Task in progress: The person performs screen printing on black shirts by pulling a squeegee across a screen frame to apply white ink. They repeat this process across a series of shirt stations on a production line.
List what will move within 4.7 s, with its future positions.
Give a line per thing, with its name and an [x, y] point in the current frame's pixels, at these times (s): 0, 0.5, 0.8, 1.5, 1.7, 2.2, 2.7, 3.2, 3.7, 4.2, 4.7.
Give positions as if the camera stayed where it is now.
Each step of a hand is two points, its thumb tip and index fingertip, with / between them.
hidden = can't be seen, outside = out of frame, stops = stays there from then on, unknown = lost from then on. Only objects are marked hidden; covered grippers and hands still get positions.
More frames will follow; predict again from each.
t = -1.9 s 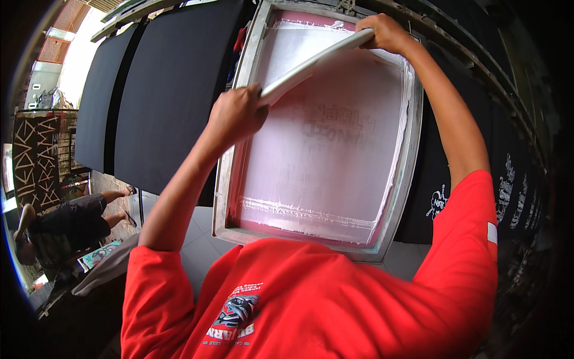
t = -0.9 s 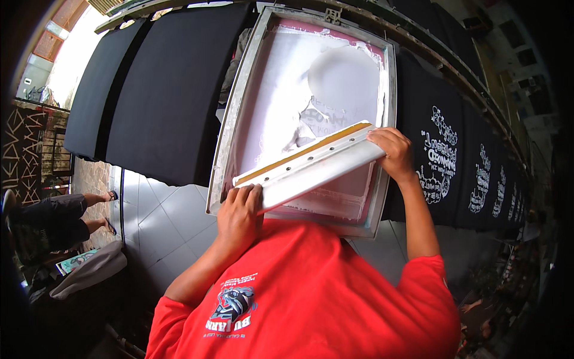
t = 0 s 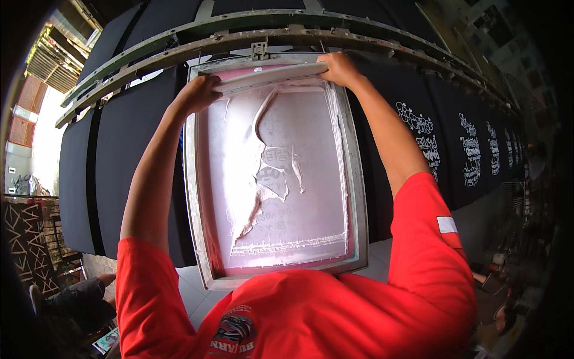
metal squeegee with yellow blade: [271, 78] [286, 95] [297, 136] [271, 80] [267, 79] [283, 217] [284, 232] [285, 265] [275, 181] [264, 83] [286, 245]
left hand: [219, 95]/[219, 83] [231, 80]/[238, 71] [242, 103]/[252, 98] [210, 92]/[215, 83] [213, 91]/[217, 82] [224, 235]/[226, 224] [225, 245]/[226, 237] [228, 278]/[231, 268] [219, 194]/[222, 184] [211, 97]/[209, 87] [220, 255]/[223, 244]
right hand: [318, 75]/[319, 66] [332, 120]/[339, 112] [337, 175]/[346, 167] [324, 83]/[323, 74] [316, 81]/[316, 72] [346, 215]/[339, 202] [343, 222]/[342, 212] [346, 262]/[339, 252] [341, 177]/[332, 167] [317, 86]/[316, 76] [351, 239]/[350, 227]

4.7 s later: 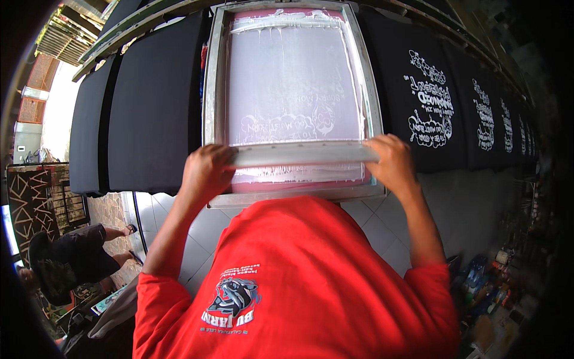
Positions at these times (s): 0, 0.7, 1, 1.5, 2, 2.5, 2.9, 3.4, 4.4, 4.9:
metal squeegee with yellow blade: [300, 153] [299, 130] [298, 187] [292, 96] [283, 14] [289, 34] [298, 180] [294, 129] [292, 60] [291, 23]
left hand: [229, 164]/[233, 151] [232, 146]/[235, 136] [236, 196]/[240, 184] [234, 110]/[239, 95] [236, 22]/[231, 17] [237, 42]/[237, 36] [236, 186]/[238, 178] [230, 143]/[233, 132] [238, 67]/[243, 61] [239, 29]/[239, 22]
right hand: [368, 158]/[367, 142] [361, 137]/[359, 124] [361, 190]/[358, 175] [356, 102]/[349, 88] [333, 20]/[333, 12] [339, 40]/[341, 32] [361, 180]/[357, 164] [356, 137]/[355, 122] [349, 68]/[342, 56] [337, 29]/[340, 21]

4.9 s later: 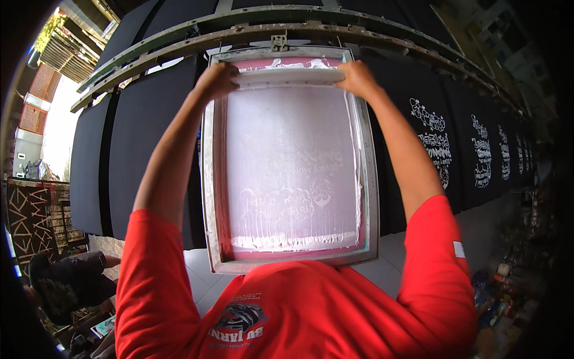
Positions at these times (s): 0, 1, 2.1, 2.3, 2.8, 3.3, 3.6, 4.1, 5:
metal squeegee with yellow blade: [289, 78] [294, 242] [292, 155] [287, 97] [281, 67] [289, 62] [287, 70] [287, 78] [297, 250]
left hand: [235, 84]/[235, 75] [241, 250]/[243, 240] [231, 169]/[236, 156] [234, 107]/[234, 102] [231, 78]/[229, 68] [230, 72]/[233, 62] [233, 79]/[235, 70] [237, 86]/[238, 78] [236, 252]/[238, 245]
right hand: [336, 84]/[339, 74] [353, 239]/[349, 230] [355, 159]/[347, 142] [343, 106]/[339, 93] [332, 74]/[335, 65] [342, 71]/[347, 59] [339, 77]/[342, 67] [334, 85]/[336, 76] [365, 244]/[360, 233]

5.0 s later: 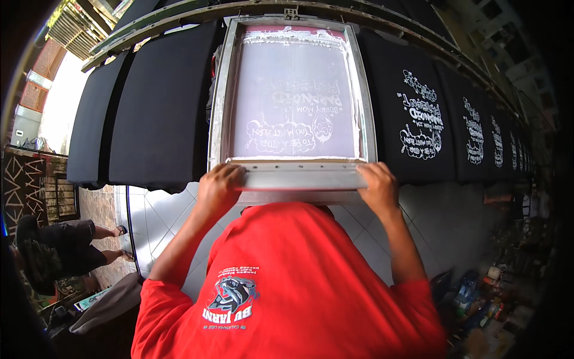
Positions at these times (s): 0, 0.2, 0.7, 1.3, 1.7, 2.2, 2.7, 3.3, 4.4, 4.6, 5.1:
metal squeegee with yellow blade: [299, 176] [296, 183] [294, 186] [294, 185] [295, 185] [297, 185] [292, 193] [164, 200] [163, 183] [171, 183] [170, 185]
metal screen printing frame: [291, 104] [291, 104] [291, 104] [293, 101] [292, 100] [295, 99] [287, 96] [171, 109] stops
left hand: [237, 179]/[241, 170] [239, 194]/[244, 182] [254, 206]/[247, 182] [214, 171]/[217, 174] [214, 171]/[217, 175] [215, 170]/[218, 174] [203, 177]/[204, 179] [108, 185]/[113, 184] [115, 170]/[118, 174] [119, 170]/[123, 173] [120, 170]/[124, 174]
right hand: [364, 179]/[360, 164] [355, 191]/[351, 179] [339, 205]/[351, 182] [375, 174]/[367, 175] [376, 174]/[369, 175] [378, 174]/[370, 175] [385, 168]/[380, 173] [238, 176]/[242, 186] [229, 163]/[239, 170] [239, 162]/[253, 166] [233, 158]/[251, 166]

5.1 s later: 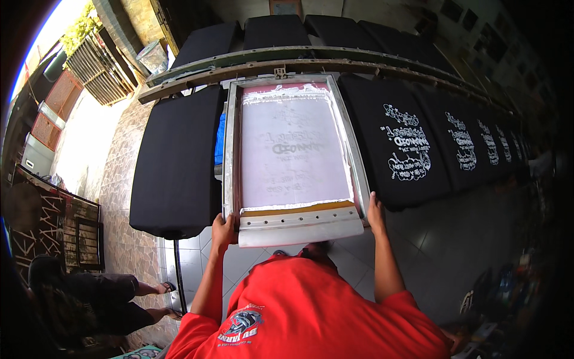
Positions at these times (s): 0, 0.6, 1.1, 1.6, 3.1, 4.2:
metal squeegee with yellow blade: [300, 225] [299, 223] [299, 224] [298, 225] [302, 209] [291, 121]
left hand: [231, 214]/[231, 218] [229, 211]/[230, 214] [213, 225]/[222, 224] [217, 223]/[223, 218] [255, 213]/[254, 206] [251, 122]/[252, 116]
right hand: [370, 191]/[371, 199] [376, 187]/[372, 192] [376, 213]/[380, 203] [339, 238]/[336, 222] [348, 206]/[349, 195] [329, 117]/[328, 109]

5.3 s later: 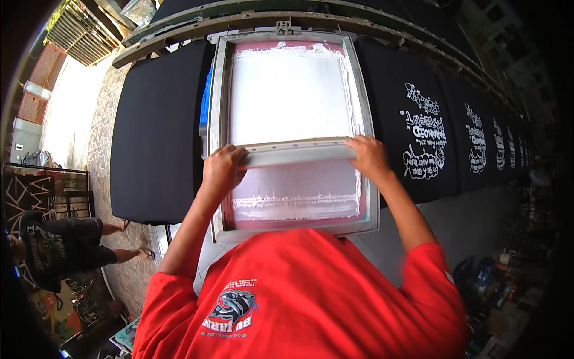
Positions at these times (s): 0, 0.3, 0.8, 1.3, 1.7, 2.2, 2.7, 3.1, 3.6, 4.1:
metal squeegee with yellow blade: [296, 153] [298, 220] [300, 199] [296, 220] [297, 142] [290, 50] [300, 210] [296, 219] [301, 221] [297, 167]
left hand: [242, 166]/[243, 155] [244, 229]/[246, 220] [246, 207]/[242, 202] [242, 232]/[246, 219] [245, 150]/[246, 141] [245, 59]/[243, 50] [239, 218]/[241, 206] [241, 227]/[247, 214] [242, 228]/[245, 219] [240, 180]/[246, 165]
right hand: [352, 155]/[348, 144] [356, 220]/[353, 209] [352, 195]/[354, 187] [355, 220]/[350, 210] [356, 150]/[347, 133] [336, 58]/[337, 51] [359, 212]/[358, 200] [352, 219]/[347, 210] [359, 222]/[355, 210] [358, 168]/[351, 157]

